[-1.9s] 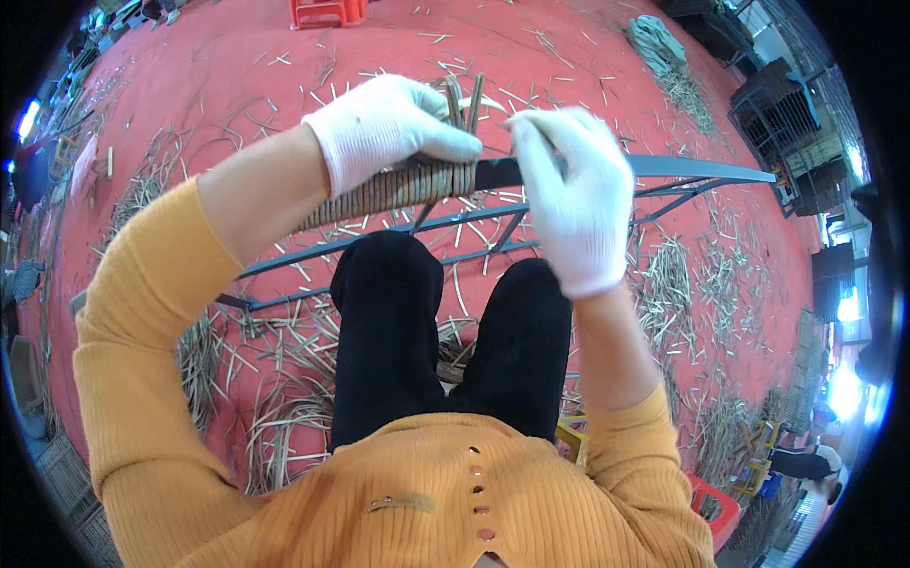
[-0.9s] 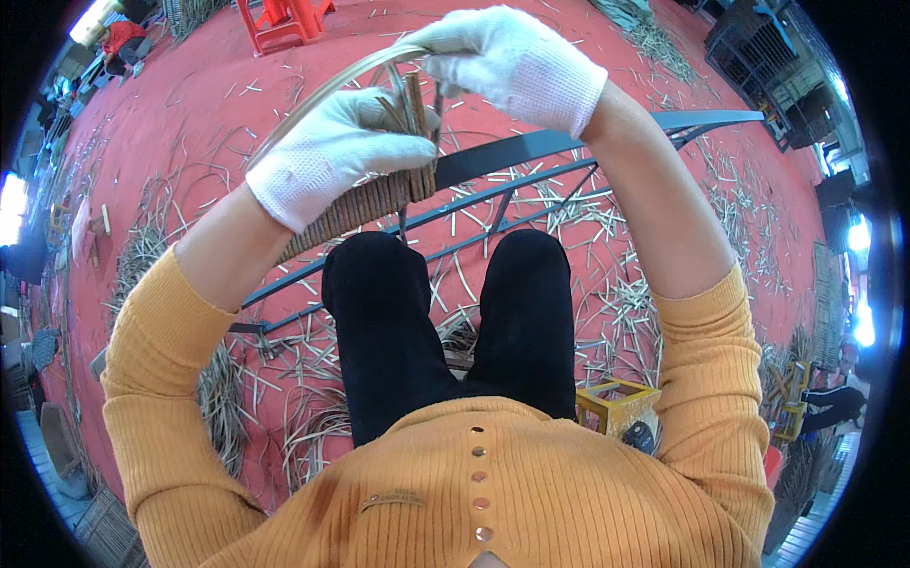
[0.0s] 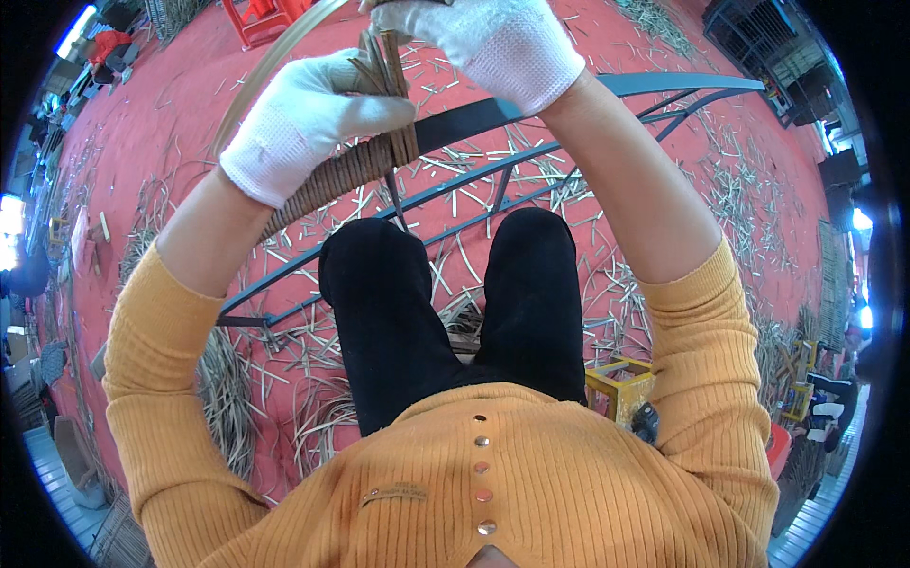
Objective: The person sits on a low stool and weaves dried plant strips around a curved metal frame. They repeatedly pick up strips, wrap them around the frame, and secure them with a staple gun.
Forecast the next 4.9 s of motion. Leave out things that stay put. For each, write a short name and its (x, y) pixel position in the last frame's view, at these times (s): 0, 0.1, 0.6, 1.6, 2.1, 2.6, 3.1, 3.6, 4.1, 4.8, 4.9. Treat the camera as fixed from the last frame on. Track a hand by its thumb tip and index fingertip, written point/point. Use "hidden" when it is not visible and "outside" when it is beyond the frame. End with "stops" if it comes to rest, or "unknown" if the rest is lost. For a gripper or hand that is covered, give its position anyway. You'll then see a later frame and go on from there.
curved metal frame: (434, 133) (433, 132) (433, 134) (387, 135) (459, 153) (441, 173) (442, 167) (462, 158) (449, 162) (468, 154) (463, 149)
black pneumatic staple gun: (644, 422) (644, 422) (643, 425) (642, 427) (688, 316) (518, 172) (489, 152) (562, 156) (533, 158) (661, 233) (719, 310)
bunch of long dried weaving strips: (306, 26) (308, 28) (325, 29) (335, 54) (323, 35) (308, 47) (308, 48) (312, 40) (327, 35) (343, 40) (347, 40)
left hand: (398, 115)/(405, 100) (404, 110)/(403, 96) (411, 106)/(400, 112) (353, 111)/(349, 114) (440, 135)/(416, 142) (454, 146)/(429, 139) (454, 146)/(433, 136) (447, 138)/(420, 130) (446, 138)/(421, 120) (440, 138)/(424, 129) (441, 135)/(423, 130)
right hand: (387, 19)/(377, 12) (394, 28)/(382, 19) (485, 129)/(467, 104) (618, 437)/(643, 437) (689, 329)/(686, 330) (604, 229)/(605, 229) (584, 219)/(584, 215) (625, 229)/(652, 259) (602, 232)/(629, 257) (674, 271)/(677, 281) (711, 319)/(706, 307)

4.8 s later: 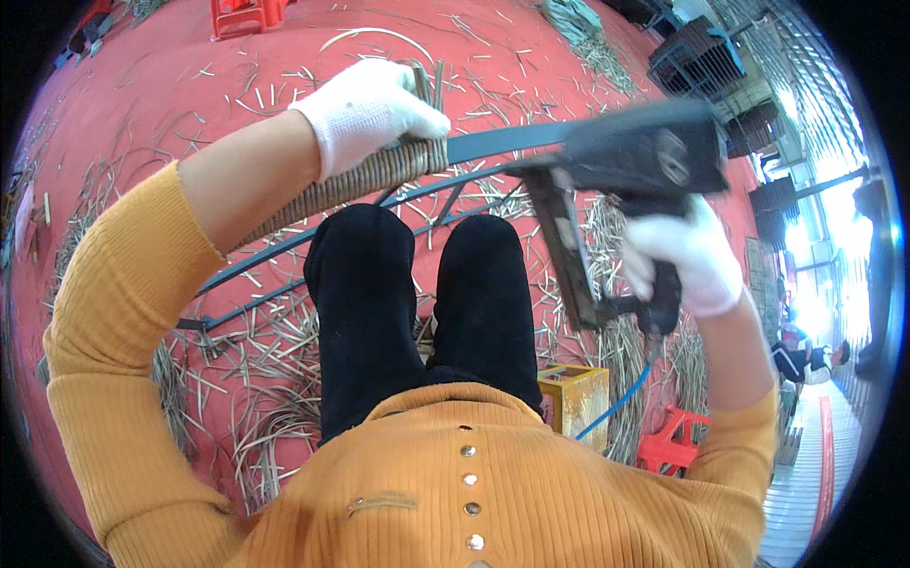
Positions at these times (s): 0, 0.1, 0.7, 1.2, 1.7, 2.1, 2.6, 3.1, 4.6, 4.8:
curved metal frame: (462, 148) (458, 142) (304, 17) (291, 15) outside (347, 26) (446, 91) (468, 125) (435, 43) (440, 68)
black pneumatic staple gun: (633, 199) (669, 271) (590, 409) stops
metal scissors: hidden hidden (501, 385) (501, 385) (487, 393) (538, 342) (601, 202) (562, 106) (542, 338) (542, 338)
bunch of long dried weaving strips: (377, 30) (381, 30) outside outside outside (357, 2) (441, 44) (461, 60) (412, 43) (417, 61)
left hand: (445, 129)/(421, 123) (447, 126)/(421, 123) (269, 37)/(258, 28) (257, 49)/(238, 45) (307, 22)/(293, 14) (325, 41)/(309, 33) (402, 92)/(391, 65) (452, 86)/(442, 94) (407, 59)/(418, 30) (408, 82)/(417, 55)
right hand: (635, 237)/(637, 246) (661, 287)/(654, 280) (569, 419)/(591, 407) (465, 398)/(460, 395) (456, 393)/(454, 397) (520, 363)/(511, 365) (563, 225)/(572, 203) (539, 133)/(530, 85) (494, 203)/(498, 184) (427, 84)/(425, 51)

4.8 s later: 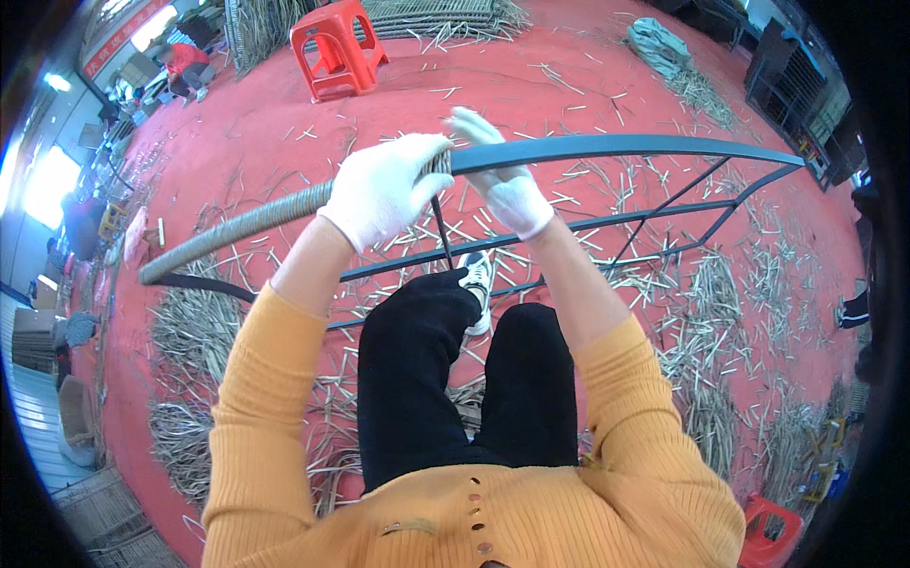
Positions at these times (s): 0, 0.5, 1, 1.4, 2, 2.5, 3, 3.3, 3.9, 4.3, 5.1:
curved metal frame: (469, 159) (467, 146) (480, 146) (483, 131) (488, 125) (470, 86) (458, 70) (456, 69) (448, 80) (446, 146) (454, 164)
bunch of long dried weaving strips: (444, 156) (457, 175) (482, 201) (517, 139) (566, 309) (540, 290) (552, 207) (599, 264) (593, 289) (509, 278) (431, 154)
left hand: (437, 180)/(444, 149) (442, 174)/(447, 141) (463, 161)/(459, 135) (463, 149)/(449, 136) (465, 142)/(457, 121) (450, 95)/(442, 78) (442, 77)/(438, 66) (437, 78)/(430, 72) (438, 82)/(432, 75) (419, 167)/(416, 145) (416, 190)/(413, 156)
right hand: (468, 173)/(460, 137) (465, 173)/(450, 198) (465, 122)/(472, 114) (461, 171)/(460, 168) (645, 471)/(630, 466) (590, 510)/(584, 506) (668, 485)/(664, 491) (735, 449)/(718, 445) outside (587, 333)/(589, 313) (429, 129)/(422, 152)

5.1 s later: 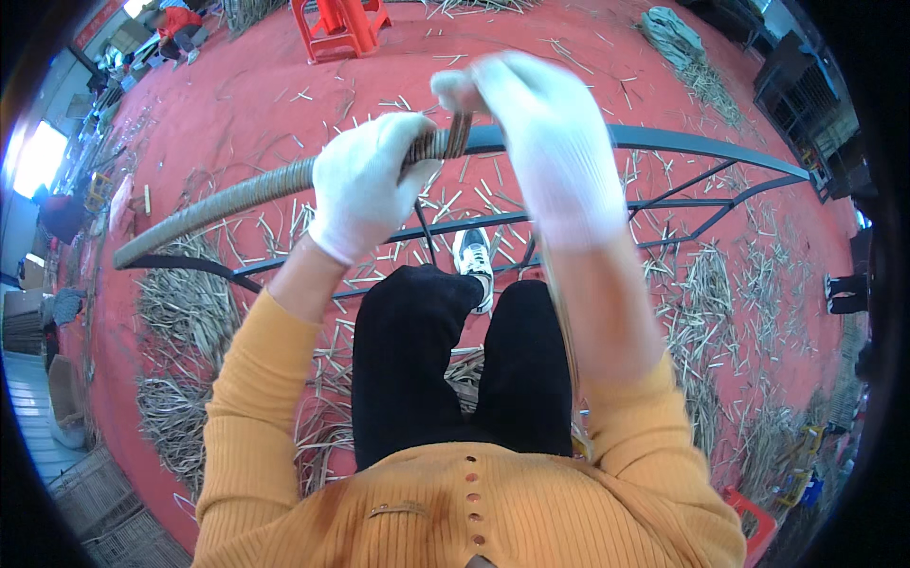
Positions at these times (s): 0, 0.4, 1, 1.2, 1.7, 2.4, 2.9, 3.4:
curved metal frame: (481, 139) (483, 136) (502, 153) (502, 120) (470, 47) (441, 144) (449, 148) (460, 136)
bunch of long dried weaving strips: (461, 128) (597, 144) (474, 107) (542, 81) (534, 221) (440, 167) (507, 237) (537, 129)
left hand: (436, 164)/(436, 127) (457, 157)/(450, 136) (484, 176)/(476, 143) (482, 142)/(462, 123) (453, 54)/(442, 42) (418, 167)/(412, 138) (420, 180)/(416, 133) (436, 153)/(428, 135)
right hand: (461, 99)/(450, 124) (479, 178)/(479, 151) (463, 84)/(479, 94) (528, 156)/(519, 142) (595, 412)/(601, 409) (448, 172)/(441, 166) (438, 89)/(418, 118) (440, 157)/(442, 145)

